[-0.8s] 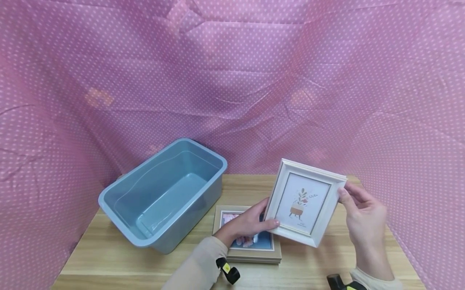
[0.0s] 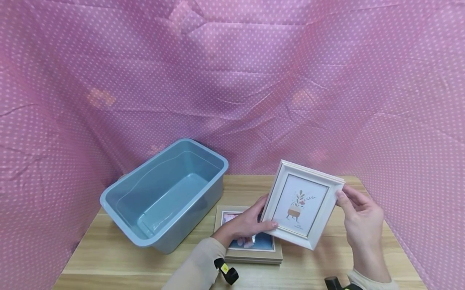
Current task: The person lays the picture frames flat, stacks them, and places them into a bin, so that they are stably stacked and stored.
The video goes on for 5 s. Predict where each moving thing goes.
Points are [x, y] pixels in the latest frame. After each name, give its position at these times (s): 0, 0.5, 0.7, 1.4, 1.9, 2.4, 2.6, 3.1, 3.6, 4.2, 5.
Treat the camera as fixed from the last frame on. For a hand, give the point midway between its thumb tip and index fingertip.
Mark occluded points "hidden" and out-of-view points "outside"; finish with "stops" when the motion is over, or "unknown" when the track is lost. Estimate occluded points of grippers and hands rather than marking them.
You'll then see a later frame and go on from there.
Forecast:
white picture frame with plant print: [301, 205] [302, 204] [303, 204] [303, 204] [298, 205] [294, 203] [292, 204] [286, 203] [281, 203] [278, 205] [269, 209]
left hand: [274, 205] [272, 208] [271, 208] [263, 222] [259, 225] [254, 221] [251, 220] [241, 216] [235, 214] [228, 212] [217, 206]
right hand: [334, 187] [336, 187] [337, 187] [336, 188] [331, 189] [330, 187] [330, 187] [326, 189] [322, 192] [320, 198] [313, 214]

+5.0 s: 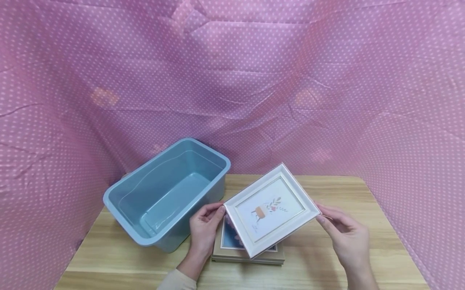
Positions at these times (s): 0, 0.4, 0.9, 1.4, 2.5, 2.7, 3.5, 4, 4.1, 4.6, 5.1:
white picture frame with plant print: [272, 209] [268, 212] [262, 216] [260, 219] [251, 224] [251, 225] stops
stack of beige picture frames: [235, 244] [235, 244] [235, 244] [235, 244] [235, 244] [235, 244] [235, 244] [235, 244] [235, 244] [235, 244] [245, 261]
left hand: [220, 206] [219, 204] [219, 202] [218, 199] [217, 201] [217, 203] [217, 207] [215, 207] [214, 208] [213, 210] [212, 211]
right hand: [316, 214] [312, 220] [304, 233] [298, 243] [284, 253] [283, 254] [280, 255] [287, 240] [290, 233] [284, 217] [281, 215]

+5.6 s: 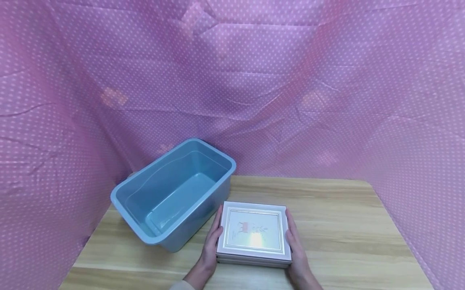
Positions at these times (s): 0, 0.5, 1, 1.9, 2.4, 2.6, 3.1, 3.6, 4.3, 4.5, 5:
white picture frame with plant print: [254, 230] [255, 231] [257, 230] [260, 227] [263, 224] [263, 223] [263, 215] [263, 204] [248, 190] [241, 186] [217, 178]
stack of beige picture frames: [253, 261] [254, 263] [256, 263] [259, 262] [262, 262] [262, 262] [263, 256] [263, 245] [250, 235] [244, 231] [222, 221]
left hand: [218, 213] [217, 215] [219, 214] [224, 215] [225, 212] [225, 211] [224, 203] [222, 192] [206, 181] [198, 178] [175, 173]
right hand: [284, 218] [284, 220] [287, 219] [291, 214] [294, 214] [295, 211] [299, 202] [299, 189] [286, 174] [278, 168] [254, 158]

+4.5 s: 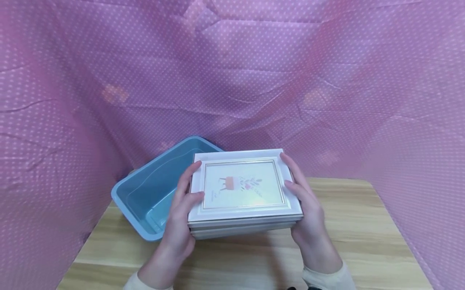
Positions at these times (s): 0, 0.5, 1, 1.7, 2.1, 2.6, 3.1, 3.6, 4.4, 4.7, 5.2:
white picture frame with plant print: [242, 184] [219, 176] [198, 171] [175, 166] [170, 166] [170, 165] [169, 163] [170, 167] [170, 172] [172, 172] [175, 174]
stack of beige picture frames: [245, 229] [223, 218] [204, 209] [185, 201] [183, 200] [184, 197] [184, 194] [184, 195] [185, 197] stops
left hand: [199, 176] [176, 171] [155, 170] [133, 171] [129, 172] [130, 173] [141, 176] [141, 177] [147, 180] [148, 180] [152, 182]
right hand: [280, 166] [255, 156] [228, 147] [201, 141] [194, 140] [192, 140] [189, 140] [187, 148] [185, 154] [185, 156] [186, 159]

